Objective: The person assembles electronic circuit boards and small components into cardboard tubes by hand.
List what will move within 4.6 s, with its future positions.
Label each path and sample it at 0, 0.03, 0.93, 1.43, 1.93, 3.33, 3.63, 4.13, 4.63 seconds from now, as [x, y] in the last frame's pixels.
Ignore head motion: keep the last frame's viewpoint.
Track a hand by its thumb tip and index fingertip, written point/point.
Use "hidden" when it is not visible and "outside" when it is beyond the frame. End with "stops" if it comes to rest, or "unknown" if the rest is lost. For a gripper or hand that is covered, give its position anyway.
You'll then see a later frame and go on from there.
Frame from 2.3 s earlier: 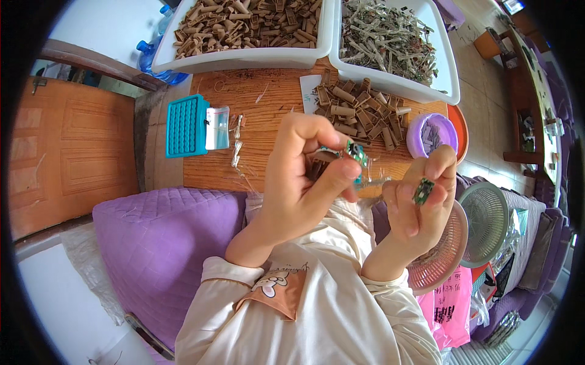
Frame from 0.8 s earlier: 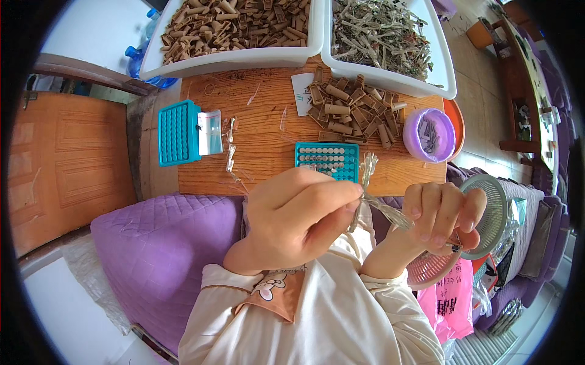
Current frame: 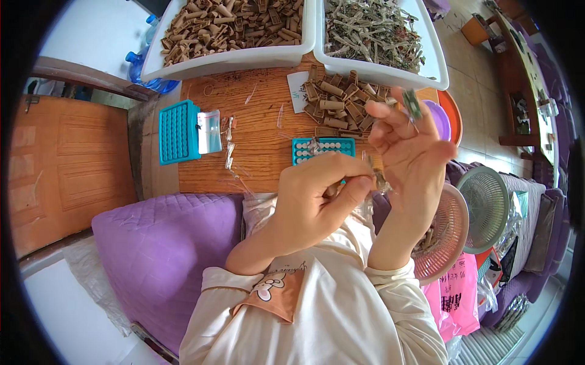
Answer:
tangled silver wire bundles with green circuit boards: [380, 178] [380, 177] [349, 184] [420, 148] [426, 147] [418, 127] [381, 111] [344, 118] [347, 124]
brown half-tube casing: [331, 191] [330, 189] hidden hidden hidden [312, 155] [285, 119] hidden hidden
left hand: [368, 183]/[365, 176] [367, 181]/[362, 175] [334, 181]/[335, 175] [270, 182]/[296, 193] [253, 160]/[273, 171] [302, 105]/[347, 121] [279, 80]/[308, 88] [266, 55]/[295, 61] [293, 41]/[303, 33]
right hand: [451, 147]/[403, 100] [449, 160]/[396, 100] [364, 184]/[368, 171] [433, 150]/[425, 141] [437, 150]/[429, 137] [425, 137]/[415, 126] [417, 133]/[408, 113] [409, 140]/[395, 109] [392, 139]/[375, 112]

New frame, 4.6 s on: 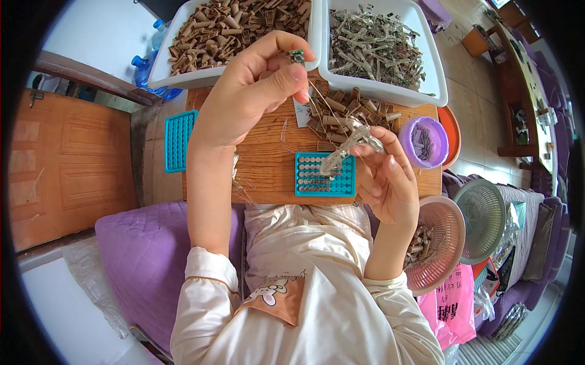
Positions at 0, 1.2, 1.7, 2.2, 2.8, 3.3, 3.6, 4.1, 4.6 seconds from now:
tangled silver wire bundles with green circuit boards: [350, 141] [346, 121] [333, 122] [330, 126] [260, 111] [229, 136] [235, 116] stops
brown half-tube casing: hidden hidden hidden hidden hidden hidden hidden [244, 140] [229, 150]
left hand: [304, 66]/[313, 56] [274, 64]/[291, 57] [259, 57]/[277, 48] [266, 59]/[280, 46] [204, 72]/[213, 60] [195, 106]/[198, 97] [201, 123]/[187, 108] [250, 135]/[250, 124] [234, 147]/[237, 140]
right hand: [392, 158]/[377, 132] [435, 143]/[413, 111] [447, 150]/[395, 107] [431, 147]/[379, 111] [350, 147]/[336, 134] [371, 146]/[371, 143] [387, 132]/[387, 129] [371, 58]/[378, 57] [368, 57]/[371, 57]

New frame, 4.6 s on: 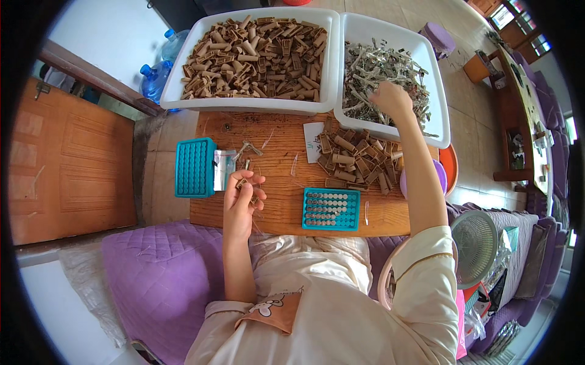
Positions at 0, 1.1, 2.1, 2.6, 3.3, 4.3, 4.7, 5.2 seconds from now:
brown half-tube casing: [243, 185] [269, 195] [305, 228] [331, 246] [321, 235] [330, 232] [323, 222] [316, 222]
small circuit board with silver wire: [375, 93] [451, 76] [342, 265] [345, 250] [337, 240] [335, 237] [320, 225] [314, 218]
left hand: [249, 182]/[251, 175] [275, 193]/[279, 185] [315, 229]/[327, 222] [340, 250]/[347, 249] [332, 242]/[336, 233] [327, 245]/[330, 218] [325, 234]/[326, 206] [304, 219]/[316, 202]
right hand: [379, 96]/[381, 95] [449, 72]/[446, 71] [367, 293]/[353, 283] [362, 226]/[364, 194] [344, 241]/[344, 231] [343, 242]/[347, 238] [339, 240]/[334, 229] [328, 238]/[333, 214]

